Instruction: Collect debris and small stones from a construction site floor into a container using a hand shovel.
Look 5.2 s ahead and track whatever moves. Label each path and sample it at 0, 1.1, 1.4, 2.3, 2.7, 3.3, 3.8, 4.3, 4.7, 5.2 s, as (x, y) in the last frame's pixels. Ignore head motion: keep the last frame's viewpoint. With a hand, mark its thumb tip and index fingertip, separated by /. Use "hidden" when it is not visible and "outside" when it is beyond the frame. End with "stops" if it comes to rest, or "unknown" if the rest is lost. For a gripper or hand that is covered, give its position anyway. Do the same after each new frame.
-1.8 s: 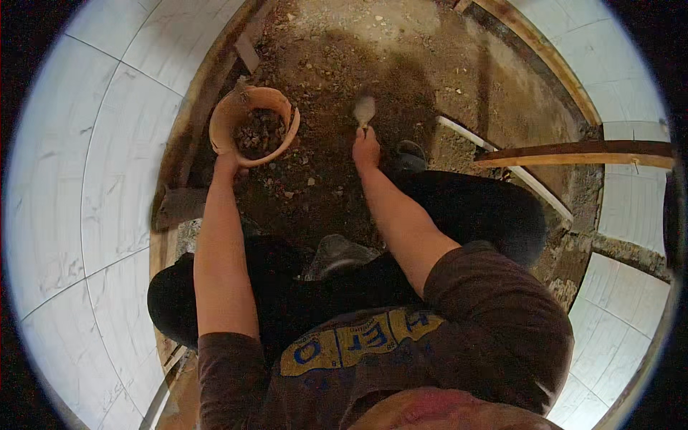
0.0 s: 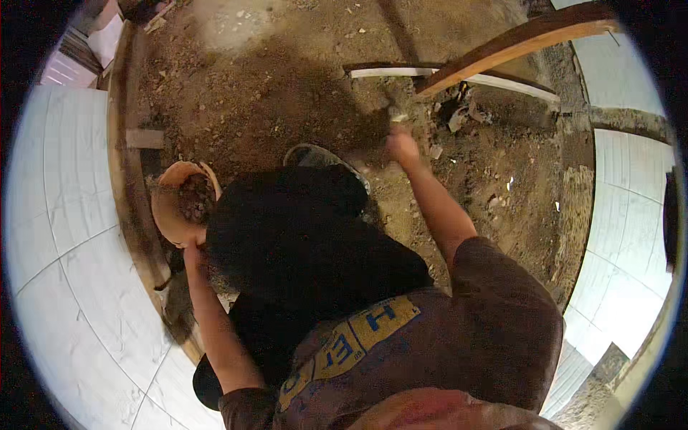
small metal hand trowel: (396, 111) (333, 100) (362, 111) (317, 110) (355, 122) (288, 123) (300, 114) (337, 87) (331, 120) (316, 134)
left hand: (191, 235)/(204, 236) (198, 238)/(206, 241) (198, 238)/(206, 245) (195, 238)/(207, 241) (197, 239)/(208, 245) (197, 239)/(210, 240) (198, 232)/(213, 229) (191, 221)/(199, 221) (189, 223)/(195, 221) (186, 229)/(195, 235)
right hand: (393, 141)/(396, 133) (345, 135)/(350, 118) (351, 137)/(362, 124) (316, 140)/(322, 125) (350, 144)/(358, 126) (317, 159)/(315, 134) (309, 151)/(310, 129) (354, 113)/(357, 95) (353, 105)/(338, 100) (349, 117)/(333, 117)

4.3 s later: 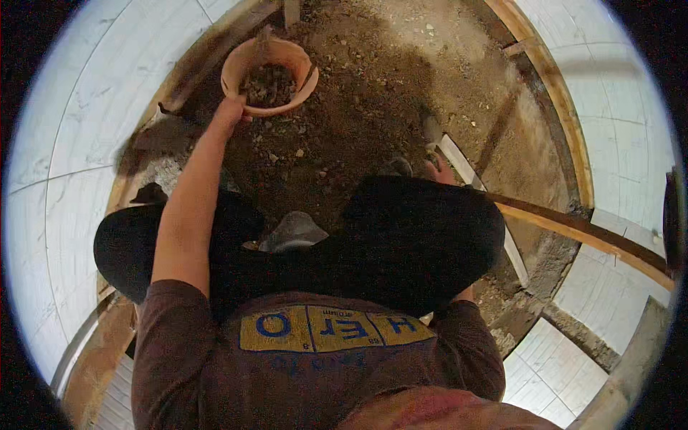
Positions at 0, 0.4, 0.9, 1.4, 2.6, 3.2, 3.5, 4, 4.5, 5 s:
orange plastic bucket: (269, 77) (264, 77) (258, 82) (257, 82) (260, 86) (265, 81) (268, 83) (259, 90) stops
small metal hand trowel: (432, 138) (407, 151) (391, 148) (407, 139) (414, 81) (397, 64) (396, 19) (368, 22) (358, 52) (350, 49)
left hand: (241, 96)/(243, 104) (235, 96)/(237, 100) (224, 97)/(222, 109) (224, 97)/(221, 103) (232, 109)/(226, 117) (239, 107)/(233, 114) (240, 108)/(231, 108) (231, 110)/(222, 112) (233, 119)/(225, 118) (230, 108)/(229, 113)
right hand: (425, 163)/(435, 155) (431, 159)/(424, 145) (423, 163)/(413, 151) (395, 166)/(405, 154) (409, 100)/(411, 83) (416, 75)/(405, 62) (413, 42)/(412, 34) (369, 43)/(373, 35) (384, 60)/(373, 51) (372, 64)/(368, 54)

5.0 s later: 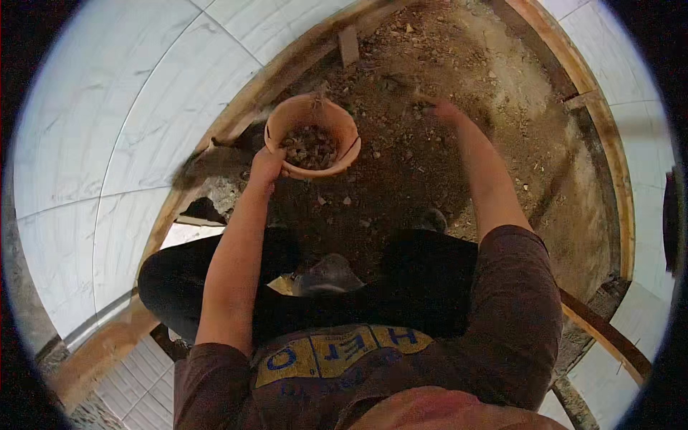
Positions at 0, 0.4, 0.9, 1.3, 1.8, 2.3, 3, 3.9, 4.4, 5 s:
orange plastic bucket: (312, 137) (303, 177) (307, 174) (313, 176) (314, 178) (318, 173) (312, 171) stops
small metal hand trowel: (410, 94) (418, 111) (403, 144) (424, 143) (384, 179) (407, 173) (388, 141) (369, 147) (354, 151) (381, 106)
left hand: (282, 152)/(281, 155) (278, 171)/(279, 180) (290, 157)/(288, 161) (304, 150)/(301, 148) (322, 148)/(313, 137) (317, 143)/(313, 139) (305, 137)/(301, 137) (303, 141)/(299, 142) (296, 139)/(291, 138) (297, 141)/(295, 141)
right hand: (430, 113)/(427, 101) (430, 128)/(429, 124) (409, 161)/(410, 157) (418, 162)/(420, 152) (392, 201)/(397, 189) (410, 195)/(421, 186) (401, 156)/(402, 146) (376, 159)/(382, 152) (374, 166)/(379, 156) (383, 124)/(391, 115)

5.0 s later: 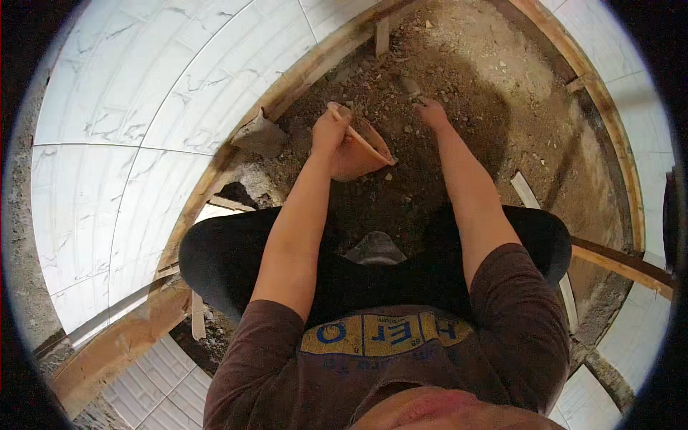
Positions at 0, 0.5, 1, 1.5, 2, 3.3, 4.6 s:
orange plastic bucket: (359, 146) (358, 144) (351, 139) (352, 137) (353, 139) (340, 145) (325, 149)
small metal hand trowel: (413, 90) (410, 81) (388, 81) (403, 79) (394, 112) (363, 111) (392, 81)
left hand: (346, 114)/(341, 117) (345, 109)/(336, 105) (329, 104)/(328, 107) (327, 100)/(328, 110) (333, 99)/(332, 106) (313, 118)/(311, 113) (295, 137)/(291, 143)
right hand: (416, 105)/(422, 98) (423, 99)/(421, 89) (402, 102)/(403, 94) (415, 93)/(414, 86) (417, 113)/(412, 107) (397, 118)/(387, 107) (410, 98)/(407, 87)

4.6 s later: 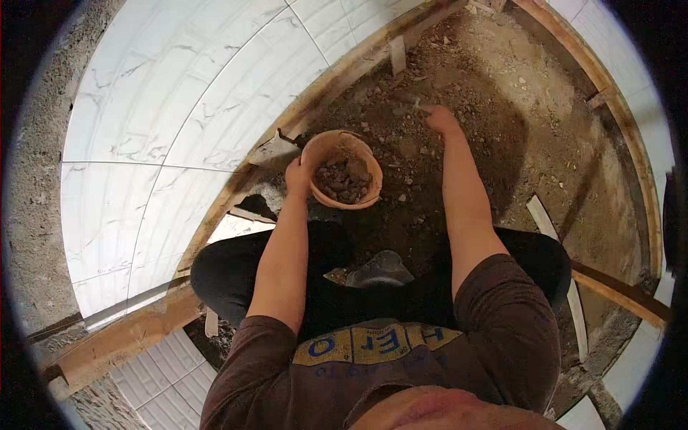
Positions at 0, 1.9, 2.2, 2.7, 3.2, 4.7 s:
small metal hand trowel: (409, 101) (388, 135) (391, 123) (401, 106) (400, 116) (373, 151)
left hand: (311, 157)/(309, 161) (301, 168)/(298, 165) (307, 151)/(304, 149) (309, 144)/(308, 145) (307, 153)/(303, 150) (302, 166)/(298, 160)
right hand: (426, 118)/(424, 107) (404, 138)/(404, 138) (407, 128)/(408, 127) (412, 124)/(414, 119) (396, 136)/(402, 129) (386, 144)/(390, 144)

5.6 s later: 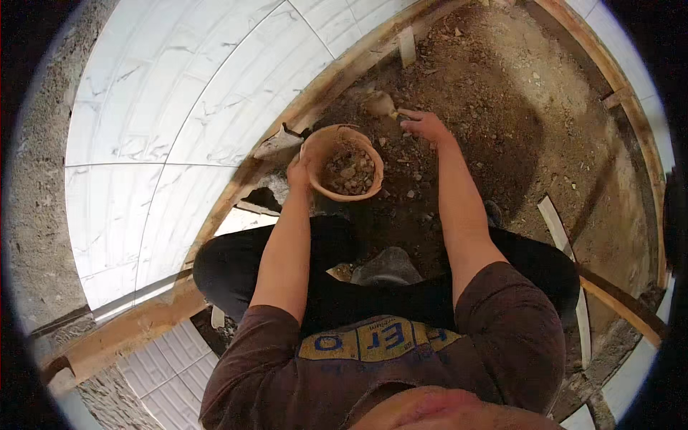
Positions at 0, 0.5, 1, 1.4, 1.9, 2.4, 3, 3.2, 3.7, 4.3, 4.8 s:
small metal hand trowel: (384, 105) (428, 98) (391, 112) (394, 108) (394, 106) (474, 91) (424, 104) (489, 110) (454, 113) (411, 119) (458, 122)
left hand: (307, 157)/(304, 151) (306, 155)/(306, 149) (306, 156)/(306, 152) (305, 153)/(305, 149) (306, 148)/(304, 143) (309, 148)/(303, 146) (317, 135)/(312, 134) (315, 139)/(311, 136) (319, 136)/(316, 133) (307, 156)/(305, 154) (330, 176)/(331, 176)
right hand: (402, 124)/(402, 112) (419, 110)/(425, 105) (379, 127)/(385, 119) (403, 122)/(406, 116) (401, 124)/(402, 112) (471, 107)/(477, 107) (451, 140)/(447, 120) (483, 118)/(491, 106) (451, 145)/(459, 129) (415, 149)/(422, 131) (448, 149)/(460, 132)

